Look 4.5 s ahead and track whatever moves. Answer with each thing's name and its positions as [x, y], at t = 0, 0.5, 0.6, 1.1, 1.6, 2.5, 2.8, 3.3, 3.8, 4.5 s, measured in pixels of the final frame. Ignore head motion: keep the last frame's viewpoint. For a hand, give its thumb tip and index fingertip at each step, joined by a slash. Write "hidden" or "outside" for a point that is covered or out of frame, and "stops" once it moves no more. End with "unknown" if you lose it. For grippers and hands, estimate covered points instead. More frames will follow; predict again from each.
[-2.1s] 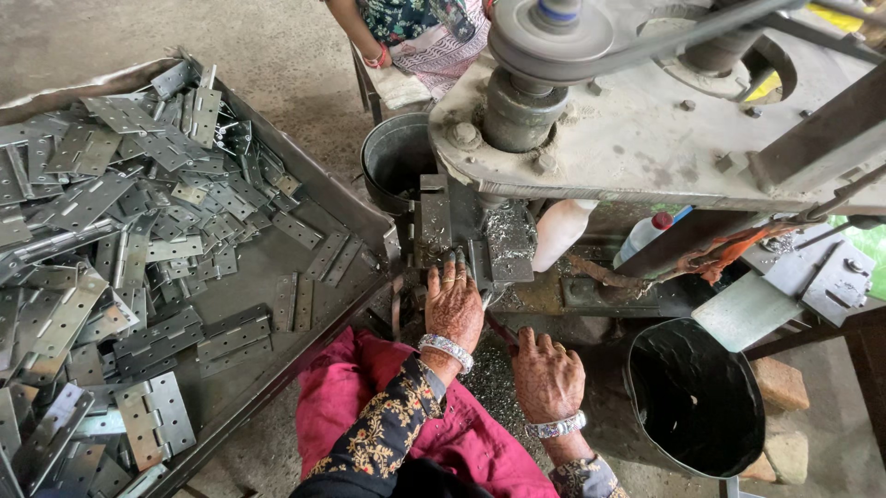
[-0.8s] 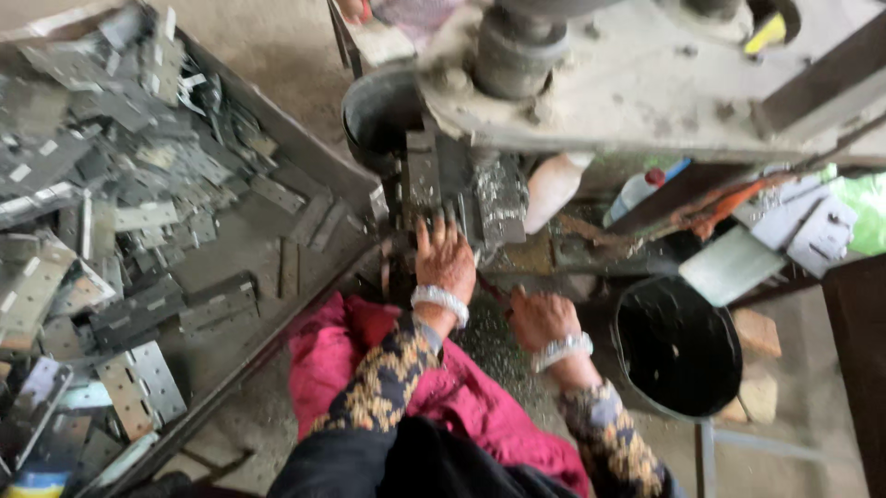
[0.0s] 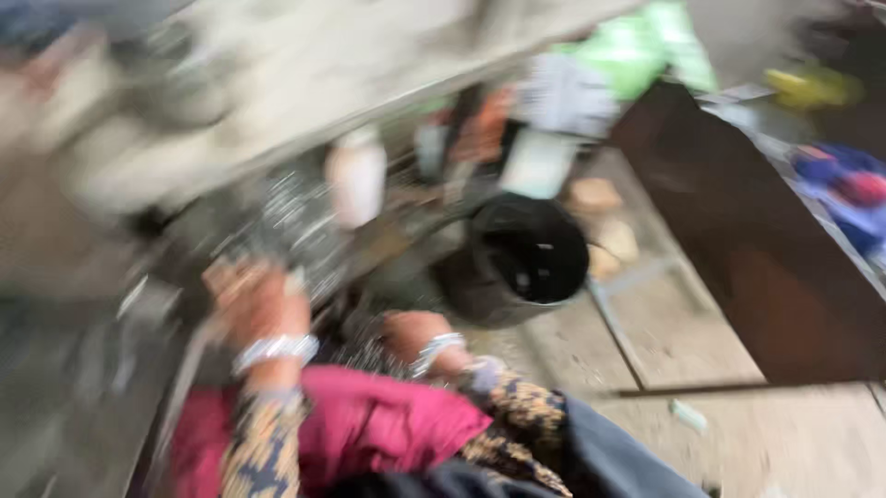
bent metal lever handle: [340, 310] [332, 316] [327, 321] [341, 333] [351, 319] [357, 320] [355, 337] [348, 315] [343, 319] [296, 329]
steel hinge: [240, 248] [232, 240] [212, 250] [207, 246] [202, 242] [183, 233] [200, 232] [191, 222] [202, 228] hidden
left hand: [290, 280]/[277, 274] [246, 275]/[221, 263] [235, 276]/[209, 271] [242, 280]/[226, 272] [252, 264]/[232, 252] [228, 255]/[214, 243] [219, 251]/[205, 233] [235, 242]/[217, 229] [220, 307]/[211, 301] [8, 393]/[6, 397]
right hand: [380, 345]/[382, 337] [355, 335]/[367, 336] [350, 342]/[366, 339] [348, 355]/[363, 341] [366, 341]/[386, 327] [368, 340]/[384, 326] [362, 358]/[377, 347] [369, 334]/[390, 315] [364, 330]/[371, 302] [317, 337]/[325, 319]

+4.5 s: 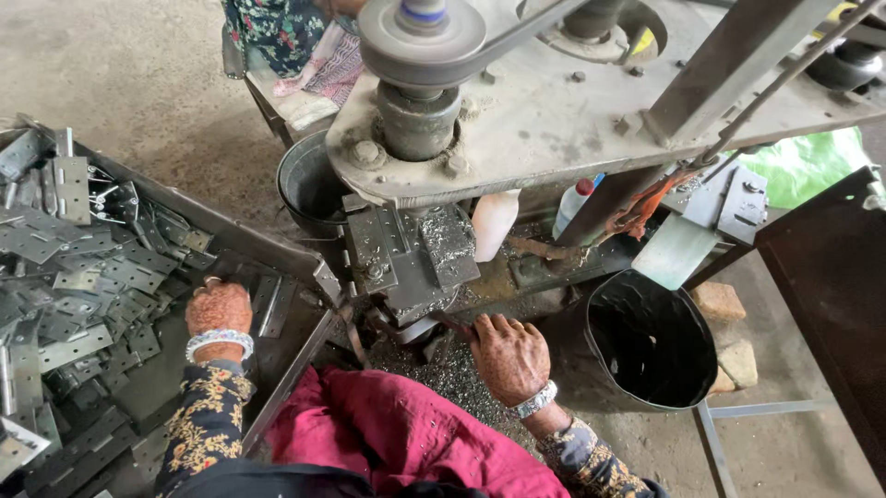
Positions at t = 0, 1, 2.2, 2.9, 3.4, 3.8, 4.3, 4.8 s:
bent metal lever handle: [457, 328] [480, 338] [482, 340] [486, 350] [476, 346] [480, 341] [486, 352] [484, 344]
steel hinge: [219, 281] [417, 269] [413, 231] [408, 223] [435, 250] [421, 271] [415, 249] [410, 241]
left hand: [233, 297]/[230, 299] [451, 285]/[431, 276] [425, 255]/[415, 239] [419, 248]/[409, 234] [445, 262]/[440, 249] [442, 291]/[427, 276] [436, 278]/[419, 262] [427, 269]/[423, 262]
right hand: [472, 341]/[483, 328] [492, 353]/[504, 327] [498, 364]/[515, 358] [487, 377]/[506, 369] [492, 335]/[499, 305] [490, 357]/[508, 338] [490, 370]/[506, 363] [500, 365]/[516, 358]

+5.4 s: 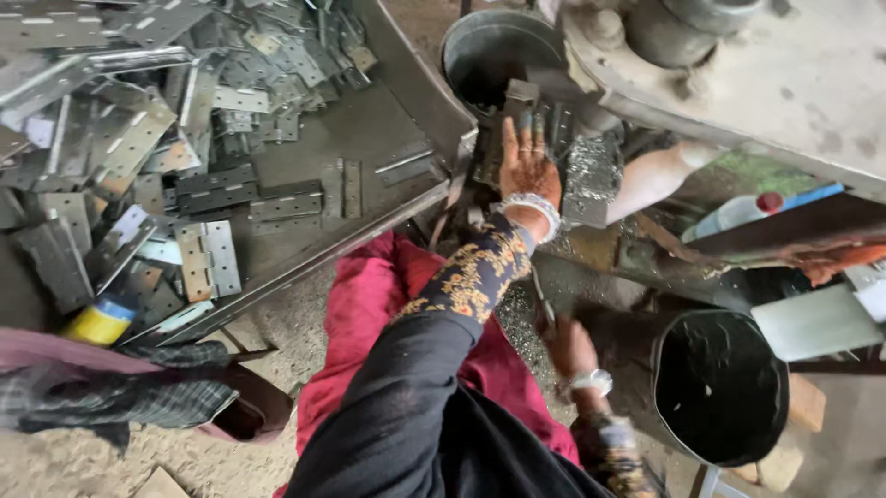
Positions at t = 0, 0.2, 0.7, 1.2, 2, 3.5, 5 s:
bent metal lever handle: [541, 297] [540, 295] [547, 281] [541, 276] [598, 317] [554, 291] [546, 283]
steel hinge: [287, 201] [287, 201] [303, 186] [322, 187] [461, 220] [564, 149] [550, 132]
left hand: [541, 165]/[542, 140] [528, 179]/[535, 156] [306, 206]/[286, 169] [328, 206]/[305, 160] [449, 221]/[453, 182] [556, 183]/[548, 158] [549, 174]/[543, 155]
right hand: [549, 315]/[562, 317] [541, 327]/[553, 329] [573, 272]/[584, 269] [560, 282]/[578, 277] [502, 270]/[530, 223] [547, 310]/[564, 313] [550, 304]/[578, 294]

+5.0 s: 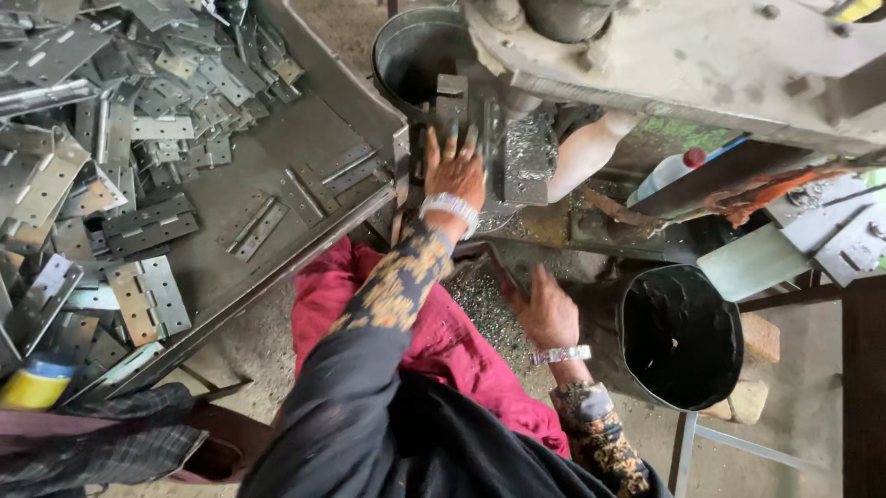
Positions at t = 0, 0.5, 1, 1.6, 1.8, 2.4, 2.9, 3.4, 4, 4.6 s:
bent metal lever handle: [504, 273] [519, 265] [514, 259] [505, 277] [504, 274] [505, 279] [508, 272] [508, 278] [499, 254] [509, 271]
steel hinge: [478, 127] [496, 145] [478, 145] [481, 132] [480, 143] [481, 125] [487, 108] [476, 116] stops
steel hinge: [256, 227] [256, 227] [256, 227] [256, 227] [256, 227] [256, 227] [256, 227] [235, 230] [430, 183] [484, 143]
left hand: [487, 168]/[479, 150] [506, 187]/[504, 177] [498, 179]/[485, 169] [490, 173]/[486, 147] [487, 173]/[479, 152] [487, 160]/[482, 133] [490, 141]/[482, 130] [267, 222]/[230, 204] [431, 184]/[423, 179] [488, 172]/[478, 158]
right hand: [509, 293]/[536, 279] [529, 260]/[551, 246] [519, 266]/[540, 258] [505, 295]/[521, 295] [514, 294]/[532, 293] [505, 296]/[521, 298] [508, 296]/[525, 297] [522, 257]/[536, 251] [503, 274]/[524, 260] [509, 292]/[526, 292]

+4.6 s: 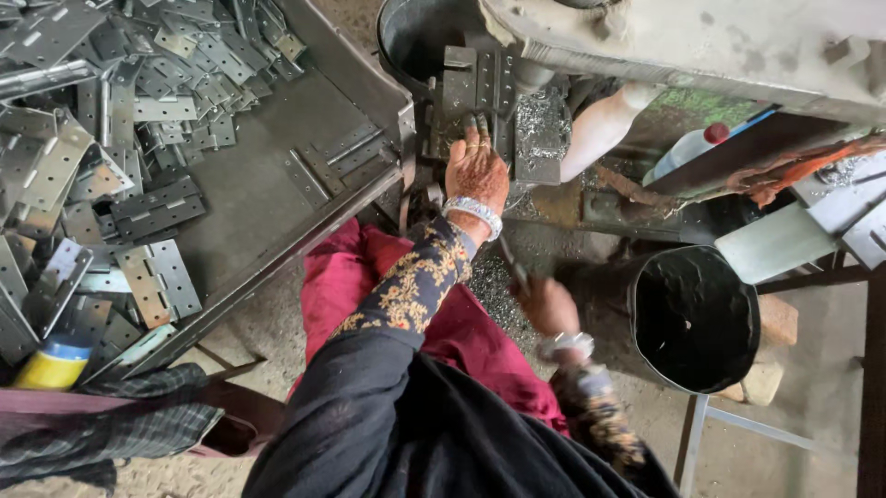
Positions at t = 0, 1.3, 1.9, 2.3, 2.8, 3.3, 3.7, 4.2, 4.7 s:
bent metal lever handle: [512, 266] [510, 282] [505, 268] [512, 258] [514, 234] [518, 248] [513, 249] [507, 259] [509, 255]
steel hinge: [490, 136] [492, 126] [486, 129] [522, 147] [494, 143] [490, 130] [491, 115] [481, 110] [492, 97]
left hand: [493, 165]/[483, 151] [491, 149]/[485, 144] [482, 160]/[474, 155] [518, 159]/[523, 140] [498, 173]/[492, 169] [496, 163]/[490, 156] [492, 155]/[487, 146] [483, 146]/[475, 137] [482, 142]/[477, 140]
right hand: [512, 288]/[529, 288] [515, 284]/[537, 285] [515, 279]/[537, 267] [526, 236]/[554, 223] [519, 240]/[542, 243] [532, 261]/[542, 268] [531, 272]/[538, 268] [517, 271]/[534, 285] [513, 268]/[533, 285]

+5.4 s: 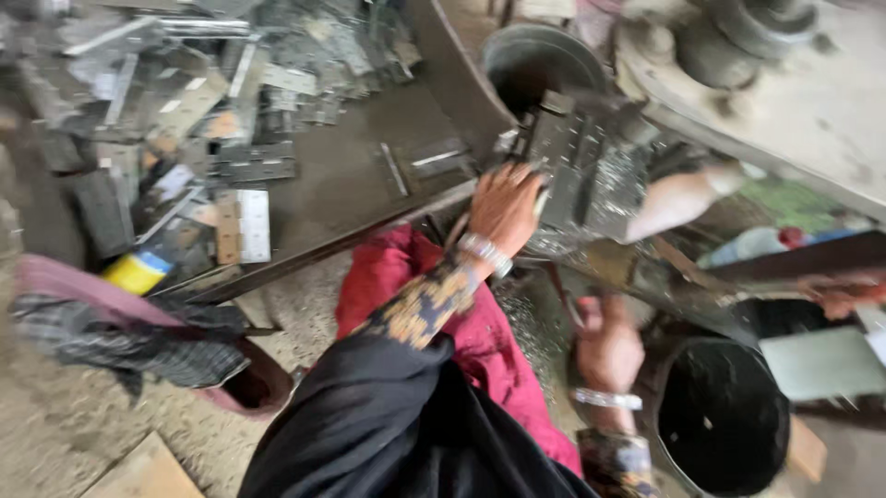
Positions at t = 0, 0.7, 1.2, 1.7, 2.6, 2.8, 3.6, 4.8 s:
bent metal lever handle: [563, 295] [568, 279] [565, 278] [544, 286] [551, 283] [541, 295] [557, 281] [554, 296]
steel hinge: [439, 158] [409, 146] [563, 189] [560, 163] [571, 148] [567, 139] [560, 177] [579, 140]
left hand: [541, 191]/[540, 177] [394, 154]/[392, 131] [553, 222]/[544, 218] [555, 198]/[549, 189] [554, 179]/[552, 163] [561, 170]/[557, 153] [562, 213]/[552, 207] [560, 174]/[557, 160]
right hand: [590, 305]/[595, 297] [594, 267]/[605, 274] [573, 274]/[587, 286] [559, 303]/[563, 317] [571, 300]/[578, 308] [555, 312]/[557, 320] [572, 276]/[588, 288] [567, 295]/[579, 306]

